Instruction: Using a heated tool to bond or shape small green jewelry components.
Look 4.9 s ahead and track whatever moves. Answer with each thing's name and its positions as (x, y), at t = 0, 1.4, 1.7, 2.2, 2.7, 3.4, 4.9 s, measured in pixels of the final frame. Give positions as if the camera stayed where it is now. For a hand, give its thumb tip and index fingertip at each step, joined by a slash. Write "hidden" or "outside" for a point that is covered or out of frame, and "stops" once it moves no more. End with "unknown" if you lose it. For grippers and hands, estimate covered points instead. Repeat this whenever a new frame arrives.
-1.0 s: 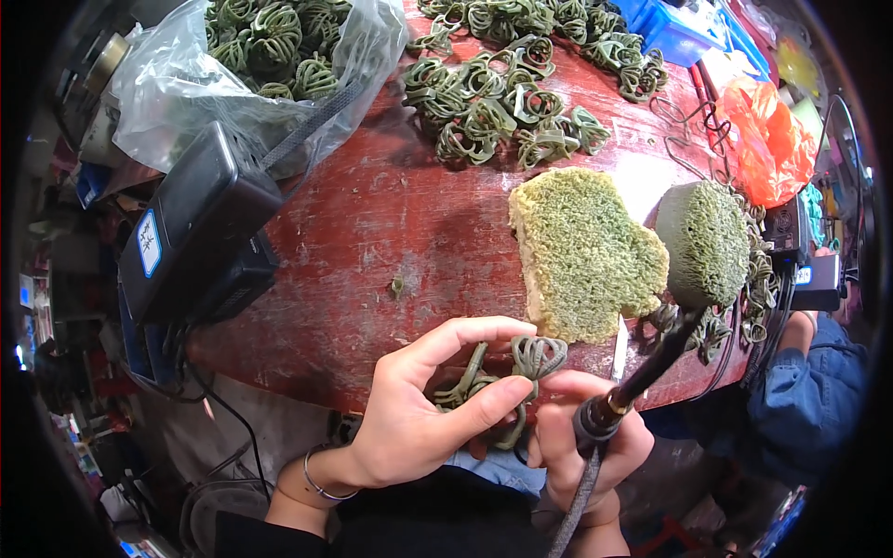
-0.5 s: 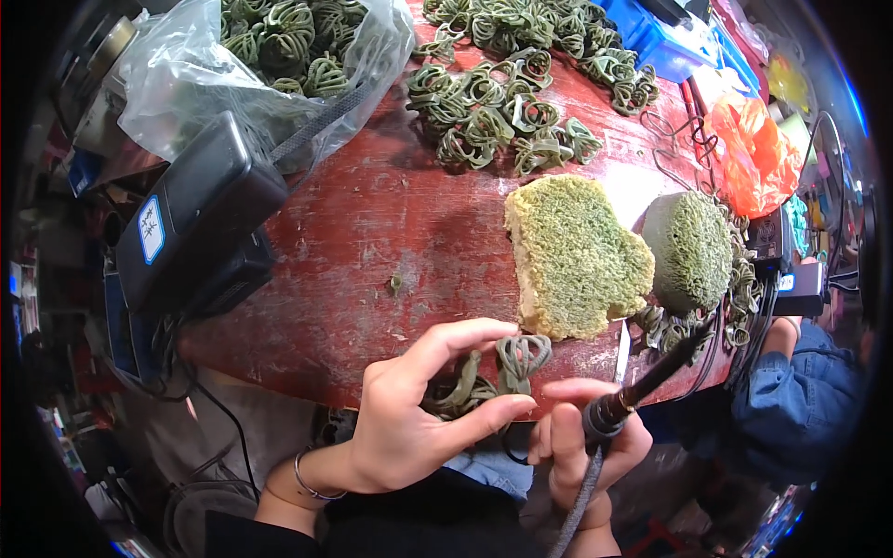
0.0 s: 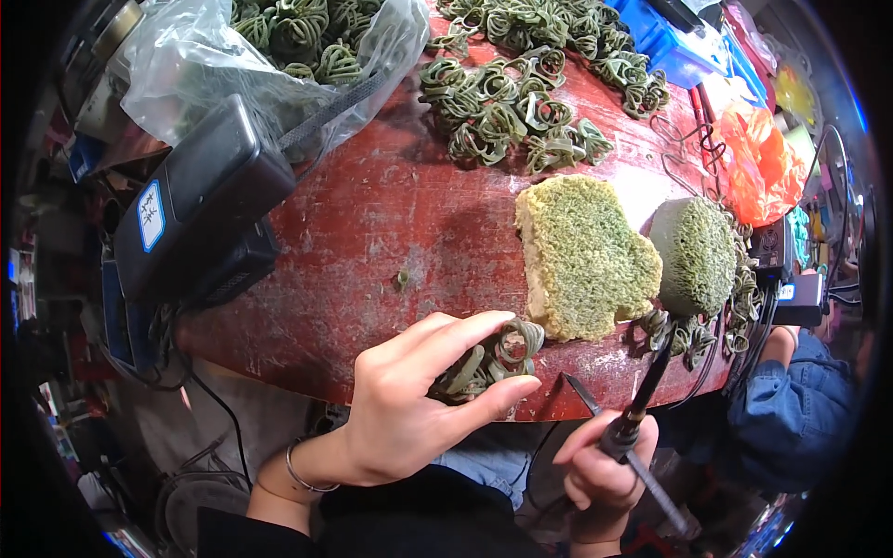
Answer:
black soldering iron: (629, 421) (669, 408) (675, 376) (640, 392) (573, 400) (563, 401) (586, 396)
long thin metal file: (632, 459) (688, 438) (669, 459) (641, 453) (598, 454) stops
green looped jewelry piece: (513, 346) (528, 382) (530, 354) (517, 334) (511, 331) (511, 332) (502, 325)
bunch of green jewelry pieces: (462, 377) (477, 389) (457, 365) (451, 371) (453, 370) (451, 370) (446, 370)
left hand: (517, 386)/(501, 315) (517, 417)/(520, 368) (515, 390)/(509, 343) (503, 374)/(498, 311) (507, 369)/(488, 306) (502, 370)/(489, 304) (474, 359)/(481, 300)
right hand: (573, 457)/(560, 440) (588, 427)/(585, 385) (675, 412)/(648, 364) (610, 414)/(631, 403) (541, 427)/(580, 400) (531, 427)/(576, 401) (555, 425)/(580, 403)

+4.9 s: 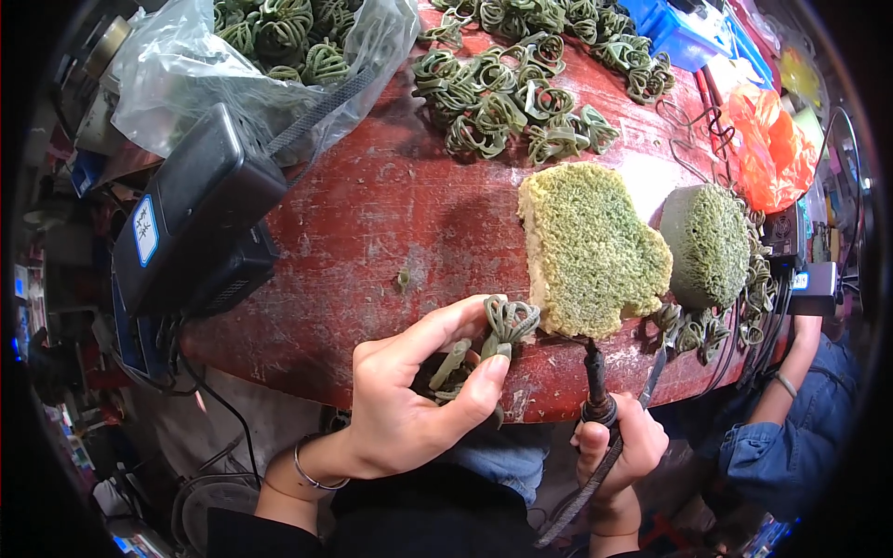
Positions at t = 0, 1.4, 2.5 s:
black soldering iron: (597, 395) (613, 395) (674, 389)
long thin metal file: (611, 455) (614, 459) (649, 453)
green looped jewelry piece: (508, 324) (528, 353) (602, 420)
bunch of green jewelry pieces: (451, 372) (470, 390) (485, 399)
left hand: (479, 360)/(486, 299) (521, 390)/(515, 317) (546, 424)/(562, 364)
right hand: (565, 426)/(592, 401) (575, 425)/(584, 393) (613, 424)/(582, 409)

